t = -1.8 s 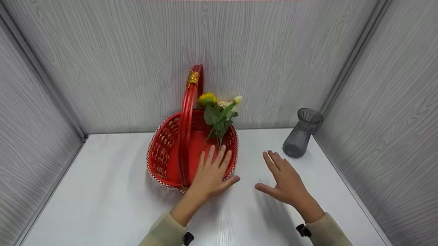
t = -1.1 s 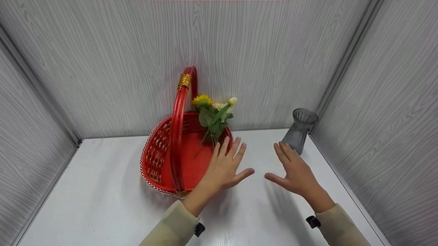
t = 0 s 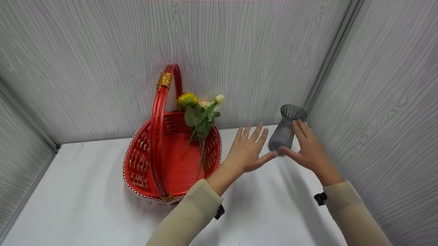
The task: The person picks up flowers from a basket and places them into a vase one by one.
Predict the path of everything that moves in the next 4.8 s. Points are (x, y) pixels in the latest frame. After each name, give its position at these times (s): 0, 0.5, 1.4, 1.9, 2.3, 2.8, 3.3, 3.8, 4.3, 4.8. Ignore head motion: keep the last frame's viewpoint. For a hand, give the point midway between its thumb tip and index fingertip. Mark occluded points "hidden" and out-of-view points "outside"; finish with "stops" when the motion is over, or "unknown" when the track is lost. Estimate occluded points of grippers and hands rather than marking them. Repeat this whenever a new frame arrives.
gray ribbed glass vase: (285, 129) (285, 129) (285, 129) (285, 129) (287, 128) (285, 130) (280, 134) (274, 136) (270, 138) (266, 140)
left hand: (268, 138) (277, 132) (286, 128) (286, 122) (284, 117) (284, 114) (279, 114) unknown
right hand: (284, 132) (293, 126) (301, 121) (298, 119) unknown

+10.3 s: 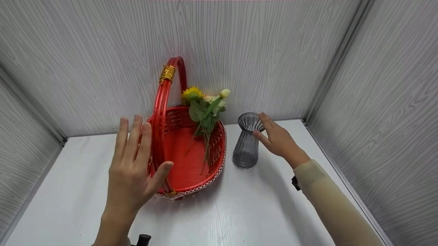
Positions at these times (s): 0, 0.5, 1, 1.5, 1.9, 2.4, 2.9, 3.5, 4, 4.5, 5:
left hand: (158, 140) (142, 141) (140, 143) (146, 149) (151, 157) (155, 163) stops

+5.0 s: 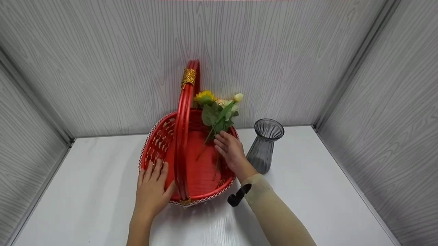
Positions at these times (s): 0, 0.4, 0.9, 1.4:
right hand: (221, 130) (217, 130) (214, 133) (213, 133)

